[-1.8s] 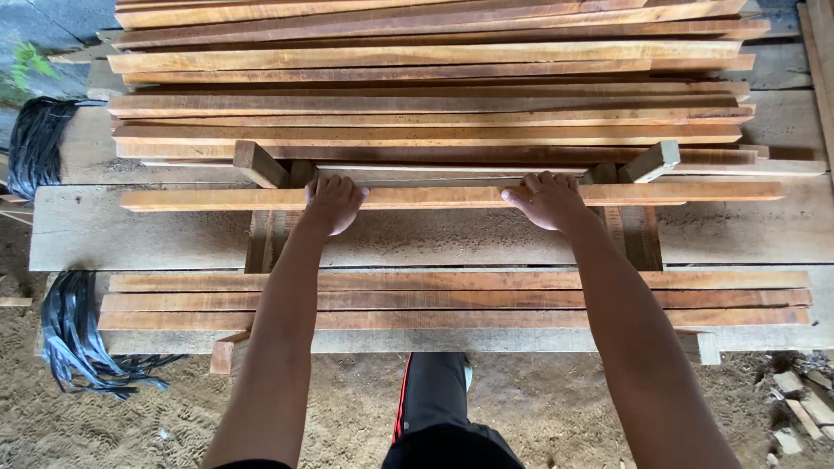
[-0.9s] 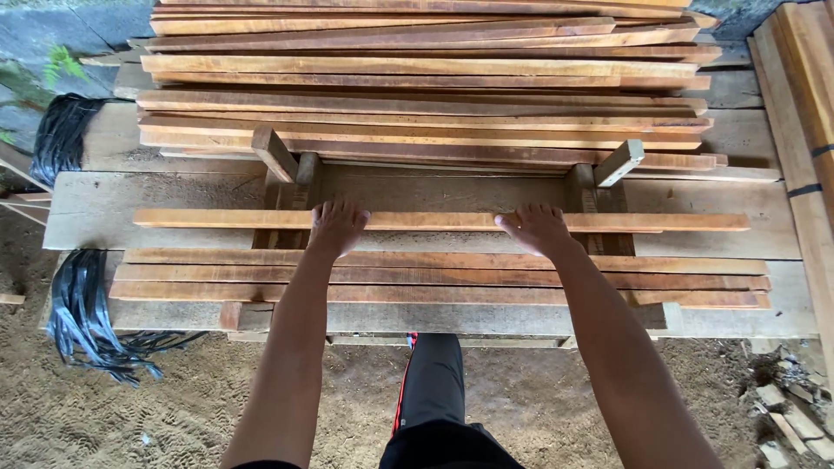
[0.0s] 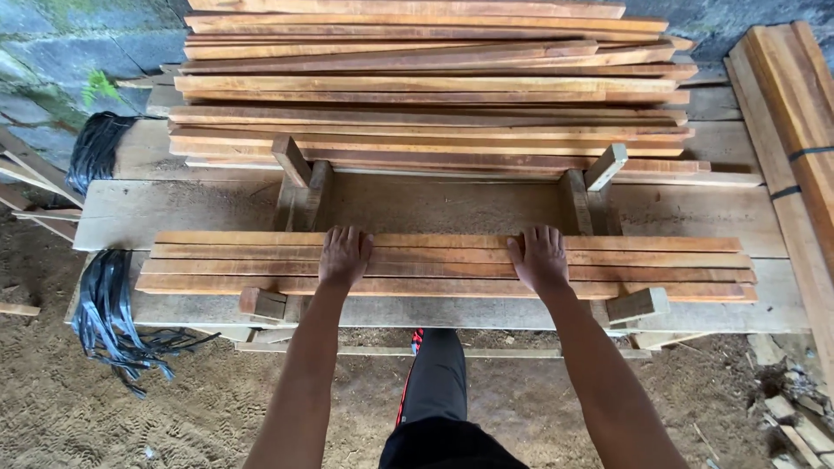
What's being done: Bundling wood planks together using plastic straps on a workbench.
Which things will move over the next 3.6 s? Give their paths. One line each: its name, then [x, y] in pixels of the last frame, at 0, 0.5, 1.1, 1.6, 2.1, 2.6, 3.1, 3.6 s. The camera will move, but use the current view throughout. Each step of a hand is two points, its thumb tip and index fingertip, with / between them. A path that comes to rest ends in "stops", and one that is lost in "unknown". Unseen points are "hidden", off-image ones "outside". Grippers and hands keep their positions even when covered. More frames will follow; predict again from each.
left hand: [371, 240]/[358, 237] [381, 240]/[371, 237] [429, 249]/[415, 241] [429, 249]/[418, 240] [347, 235]/[343, 233] [344, 239]/[334, 242] [348, 240]/[335, 241] [352, 243]/[339, 241]
right hand: [509, 245]/[526, 238] [508, 242]/[522, 237] [440, 253]/[452, 240] [535, 247]/[554, 238] [539, 245]/[557, 242] [537, 245]/[554, 240] [538, 247]/[550, 241] [488, 258]/[511, 235]

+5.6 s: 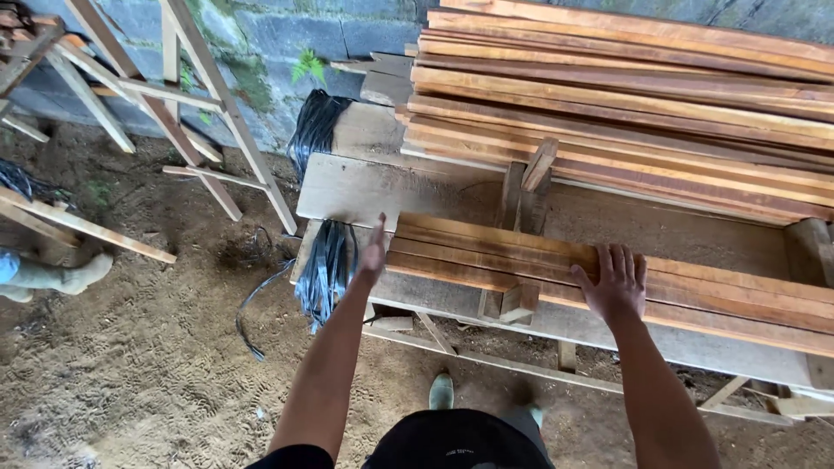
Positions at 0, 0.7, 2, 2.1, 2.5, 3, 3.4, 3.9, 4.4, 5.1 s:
black plastic strap: hidden hidden [544, 249] [557, 251] [552, 263] [578, 262] [636, 256] [673, 253] [701, 248] [724, 261]
left hand: [380, 228]/[387, 214] [364, 242]/[356, 242] [522, 276]/[521, 267] [522, 273]/[521, 262] [522, 230]/[536, 236] [460, 206]/[475, 213] [546, 231]/[550, 233] [652, 243]/[655, 245] [652, 230]/[653, 229] [651, 240]/[648, 240]
right hand: [572, 269]/[597, 247] [571, 264]/[597, 242] [533, 257]/[519, 265] [543, 259]/[528, 269] [556, 274]/[548, 289] [636, 297]/[625, 286] [670, 272]/[692, 243] [695, 261]/[688, 263] [733, 261]/[725, 256] [715, 261]/[720, 233]

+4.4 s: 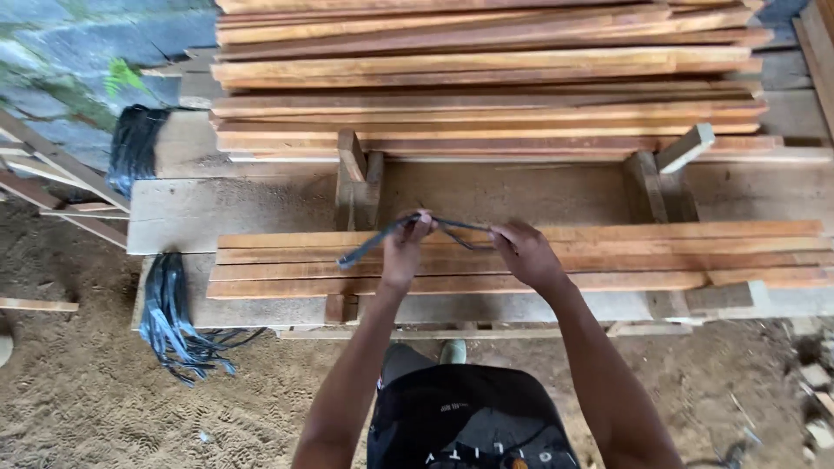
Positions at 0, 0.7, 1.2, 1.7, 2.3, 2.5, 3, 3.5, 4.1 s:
black plastic strap: [467, 225] [501, 229] [477, 212] [506, 202] [478, 216] [481, 219] [473, 226] [463, 250] [415, 253]
left hand: [422, 216]/[426, 213] [432, 224]/[431, 223] [391, 221]/[396, 223] [438, 303]/[440, 299] [452, 293]/[443, 296] [445, 290]/[434, 290] [423, 317]/[431, 305] [420, 317]/[428, 302] [377, 350]/[391, 326]
right hand: [493, 234]/[487, 230] [483, 236]/[482, 206] [491, 214]/[488, 210] [491, 209]/[491, 204] [471, 224]/[460, 230] [466, 226]/[459, 228] [454, 217]/[470, 224] [460, 281]/[463, 261] [403, 275]/[407, 261]

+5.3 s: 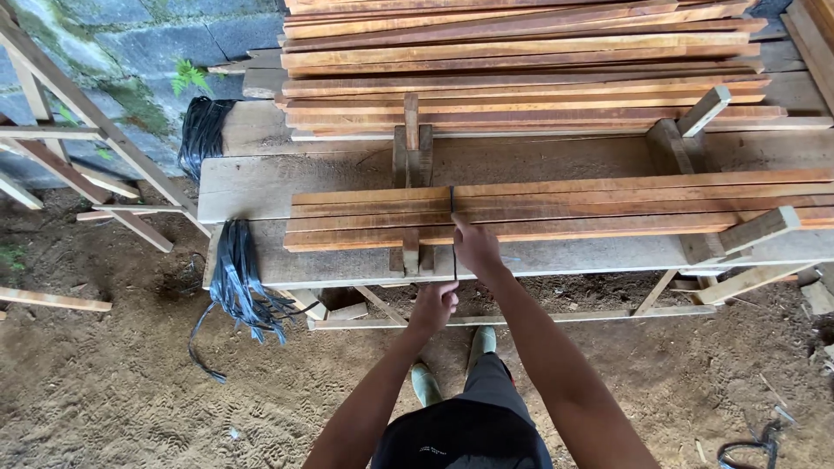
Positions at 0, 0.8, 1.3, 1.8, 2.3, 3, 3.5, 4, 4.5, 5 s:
black plastic strap: [452, 205] [451, 216] [454, 202] [453, 191] [450, 189] [448, 183] [448, 183] [449, 187] stops
left hand: [450, 295]/[457, 282] [452, 272]/[456, 267] [456, 248]/[461, 244] [455, 220]/[449, 216] [440, 168]/[440, 167] [452, 168]/[448, 163] [454, 165]/[447, 160] [457, 164]/[451, 162] [458, 165]/[453, 161] [446, 169]/[449, 182]
right hand: [457, 232]/[449, 217] [462, 258]/[456, 245] [450, 212]/[449, 211] [466, 157]/[447, 160] [458, 161]/[450, 155] [459, 157]/[454, 157] [460, 141]/[457, 142] [461, 166]/[458, 166] [462, 165]/[457, 165] [466, 169]/[466, 166]

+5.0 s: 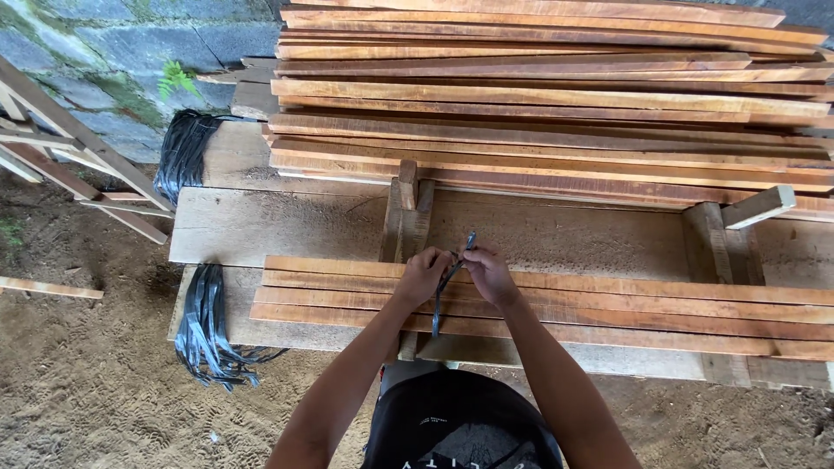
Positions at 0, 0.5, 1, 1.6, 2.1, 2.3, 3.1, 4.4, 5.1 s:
left hand: [442, 252]/[446, 265] [445, 250]/[441, 281] [436, 244]/[442, 243] [436, 244]/[440, 240] [436, 250]/[442, 243] [431, 249]/[438, 245] [438, 245]/[439, 244] [430, 248]/[431, 253] [438, 252]/[440, 251]
right hand: [466, 252]/[466, 250] [456, 252]/[449, 256] [462, 245]/[457, 246] [469, 234]/[464, 242] [451, 241]/[449, 246] [453, 239]/[452, 245] [456, 242]/[453, 244] [457, 231]/[456, 237] [454, 242]/[447, 237]

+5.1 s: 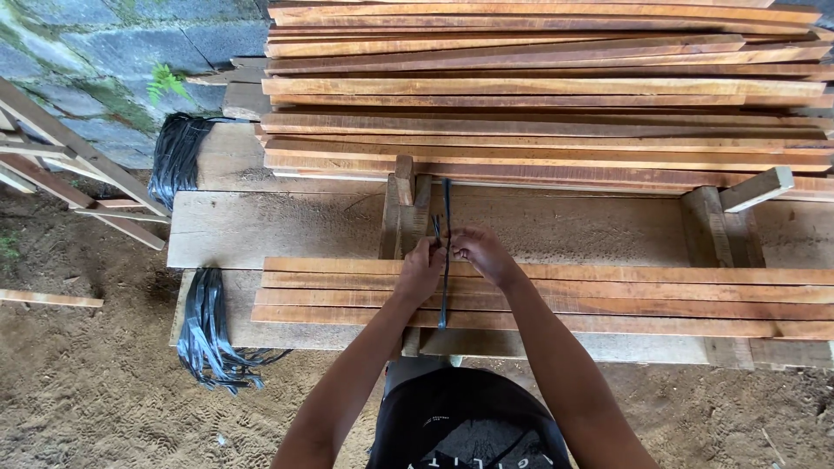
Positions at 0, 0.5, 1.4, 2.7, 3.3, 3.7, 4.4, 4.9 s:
left hand: [437, 248]/[439, 247] [435, 244]/[436, 250] [437, 276]/[428, 265] [427, 272]/[433, 274] [417, 267]/[431, 269] [417, 264]/[433, 267] [418, 269]/[436, 287] [418, 272]/[439, 291]
right hand: [453, 237]/[446, 232] [449, 242]/[450, 241] [451, 233]/[454, 238] [450, 243]/[458, 244] [446, 233]/[449, 235] [455, 209]/[442, 227] [442, 212]/[447, 223] [435, 216]/[434, 228]

